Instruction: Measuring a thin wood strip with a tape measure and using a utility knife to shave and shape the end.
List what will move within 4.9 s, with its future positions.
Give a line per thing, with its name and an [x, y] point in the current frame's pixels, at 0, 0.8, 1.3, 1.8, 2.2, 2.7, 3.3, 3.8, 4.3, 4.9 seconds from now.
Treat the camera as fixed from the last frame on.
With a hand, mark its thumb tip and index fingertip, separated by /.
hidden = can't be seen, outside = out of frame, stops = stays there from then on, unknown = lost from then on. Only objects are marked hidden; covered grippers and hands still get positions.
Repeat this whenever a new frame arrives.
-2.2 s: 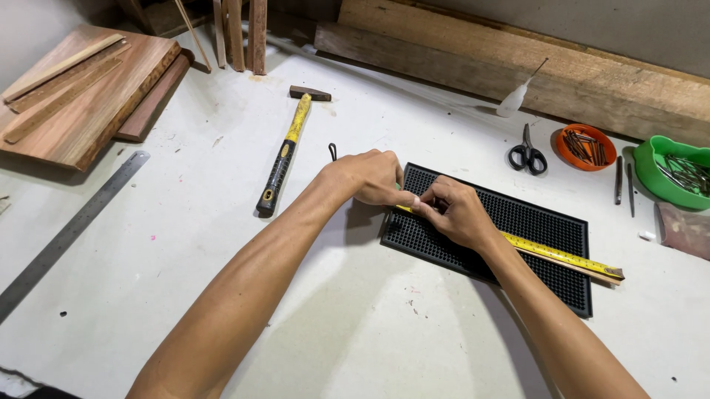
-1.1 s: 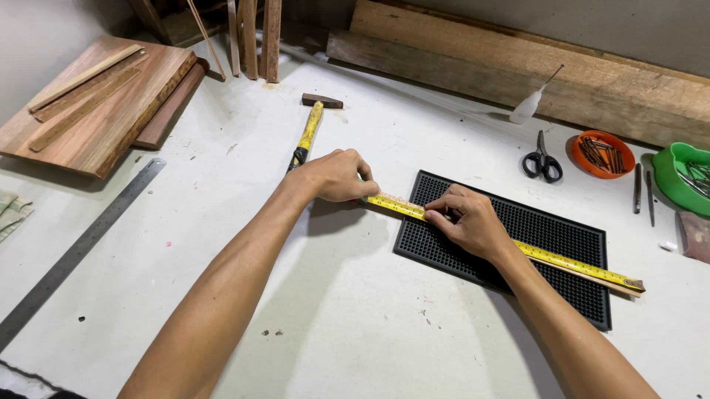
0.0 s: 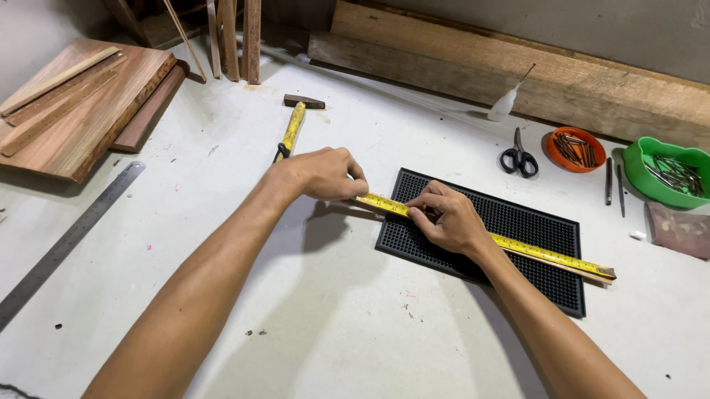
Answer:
tape measure with yellow blade: [385, 204] [411, 208] [402, 196] [471, 227] [494, 231] [491, 229] [604, 279] outside outside outside
thin light wood strip: [505, 248] [520, 252] [474, 241] stops
left hand: [351, 194]/[356, 188] [405, 204]/[408, 200] [409, 218]/[420, 203] [501, 267]/[508, 231] [529, 271]/[530, 231] [520, 273]/[535, 232] [660, 328]/[654, 286] outside outside outside
right hand: [411, 213]/[410, 209] [419, 207]/[426, 207] [510, 228]/[521, 235] [542, 257]/[558, 260] [549, 259]/[556, 259] [529, 258]/[532, 236] [664, 334]/[660, 284] outside outside outside

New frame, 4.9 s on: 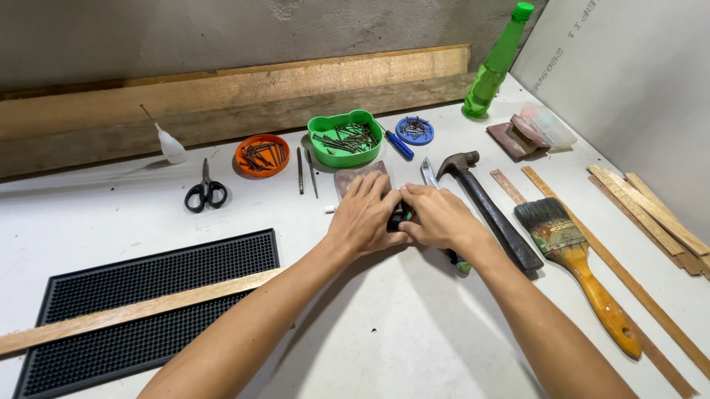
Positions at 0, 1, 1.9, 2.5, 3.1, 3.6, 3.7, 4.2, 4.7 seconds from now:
tape measure with yellow blade: [399, 216] [390, 195] stops
knife with black and green handle: [433, 183] [433, 183] [433, 183] [433, 183] [447, 202] [394, 236] [366, 256] [165, 380] outside
left hand: [410, 242]/[395, 193] [340, 297]/[319, 299] [431, 328]/[411, 311] [432, 186]/[429, 183] [430, 184]/[431, 169] [402, 225]/[412, 241] [374, 249]/[386, 260] [169, 379]/[189, 389] outside
right hand: [403, 227]/[406, 191] [371, 291]/[390, 291] [512, 358]/[510, 328] [449, 211]/[463, 182] [443, 204]/[450, 188] [397, 245]/[402, 209] [376, 277]/[374, 235] outside/[174, 381] outside

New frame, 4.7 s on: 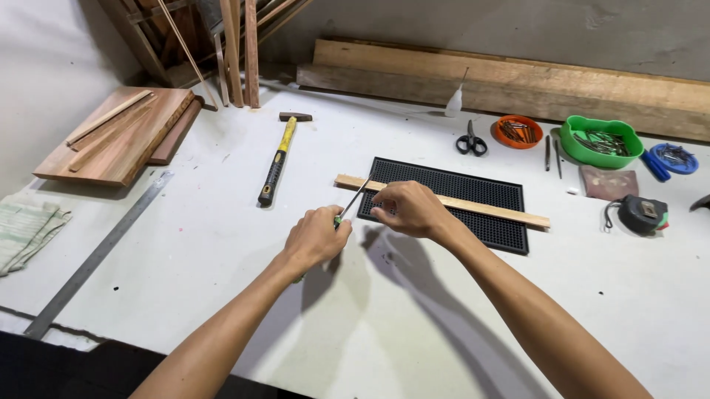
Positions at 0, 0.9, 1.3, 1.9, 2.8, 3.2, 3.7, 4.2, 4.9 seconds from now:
thin light wood strip: [444, 201] [461, 216] [465, 219] [470, 220] stops
knife with black and green handle: [338, 219] [320, 198] [331, 202] [343, 192] [343, 191] [328, 212] [340, 196] [338, 210] [345, 207]
left hand: [346, 224]/[344, 223] [317, 207]/[314, 196] [327, 224]/[322, 188] [338, 207]/[336, 172] [337, 207]/[340, 173] [321, 229]/[327, 192] [336, 210]/[339, 176] [335, 232]/[322, 195] [347, 219]/[336, 186]
right hand: [375, 211]/[377, 204] [350, 191]/[351, 184] [350, 190]/[355, 186] stops

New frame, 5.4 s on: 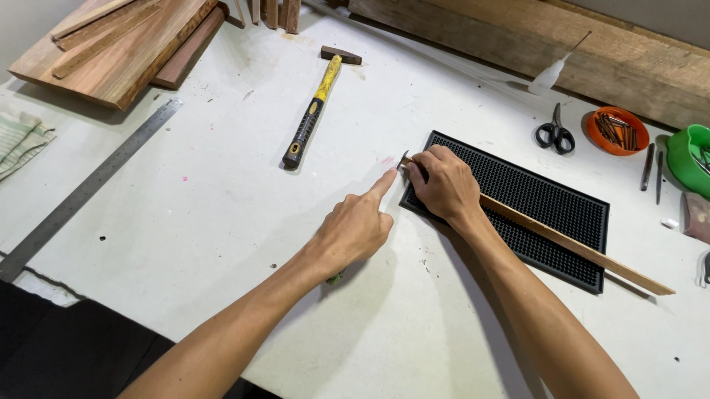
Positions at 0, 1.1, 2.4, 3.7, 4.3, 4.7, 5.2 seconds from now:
knife with black and green handle: [378, 194] [356, 207] [383, 194] [397, 187] [393, 184] [384, 201] [385, 188]
left hand: [374, 222]/[379, 171] [350, 218]/[370, 190] [375, 203]/[393, 177] [392, 192]/[400, 168] [389, 192]/[397, 170] [380, 213]/[388, 186] [380, 199]/[385, 176]
right hand: [411, 167]/[416, 163] [419, 185]/[426, 176] [419, 183]/[430, 182] [415, 184]/[429, 183] stops

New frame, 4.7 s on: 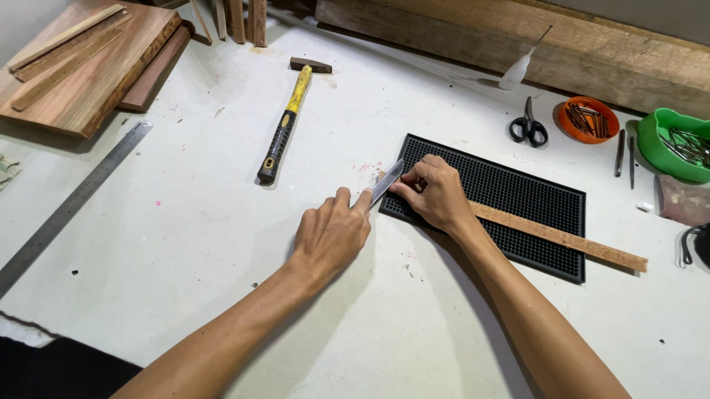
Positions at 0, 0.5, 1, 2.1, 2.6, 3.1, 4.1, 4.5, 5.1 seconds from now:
knife with black and green handle: [363, 205] [363, 191] [370, 202] [373, 200] [372, 202] [369, 196] [366, 209] [370, 200] [372, 190]
left hand: [360, 217]/[365, 190] [359, 203]/[362, 179] [374, 212]/[371, 184] [381, 214]/[377, 185] [377, 217]/[374, 186] [369, 211]/[367, 180] [365, 226]/[366, 196] [368, 216]/[370, 186] [368, 203]/[370, 175]

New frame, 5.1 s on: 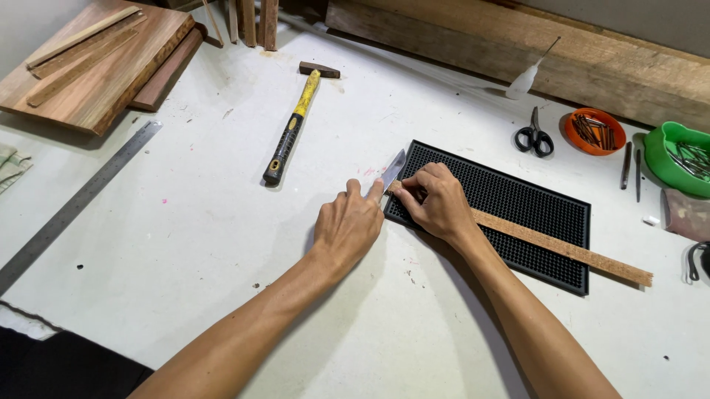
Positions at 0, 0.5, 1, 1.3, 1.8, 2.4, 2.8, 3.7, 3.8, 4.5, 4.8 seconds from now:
thin light wood strip: [517, 231] [513, 229] [517, 254] [517, 254] [517, 254] [517, 245] [503, 232] [431, 218] [424, 213] [409, 200] [412, 208]
knife with black and green handle: [376, 194] [358, 197] [392, 244] [462, 290] [541, 340] [519, 341] stops
left hand: [372, 207]/[375, 179] [360, 204]/[356, 179] [402, 271]/[400, 227] [481, 320]/[487, 284] [567, 381]/[572, 348] [571, 301]/[570, 275] [564, 258]/[562, 249] [477, 251]/[458, 229] [474, 246]/[464, 220] [452, 225]/[450, 213] [456, 238]/[455, 214]
right hand: [396, 193]/[409, 189] [398, 195]/[407, 189] [433, 238]/[436, 224] [532, 307]/[537, 299] [619, 387]/[623, 367] [624, 310]/[626, 289] [624, 286]/[630, 279] [540, 286]/[548, 271] [533, 272]/[539, 262] [523, 257]/[526, 242] [538, 269]/[535, 249]

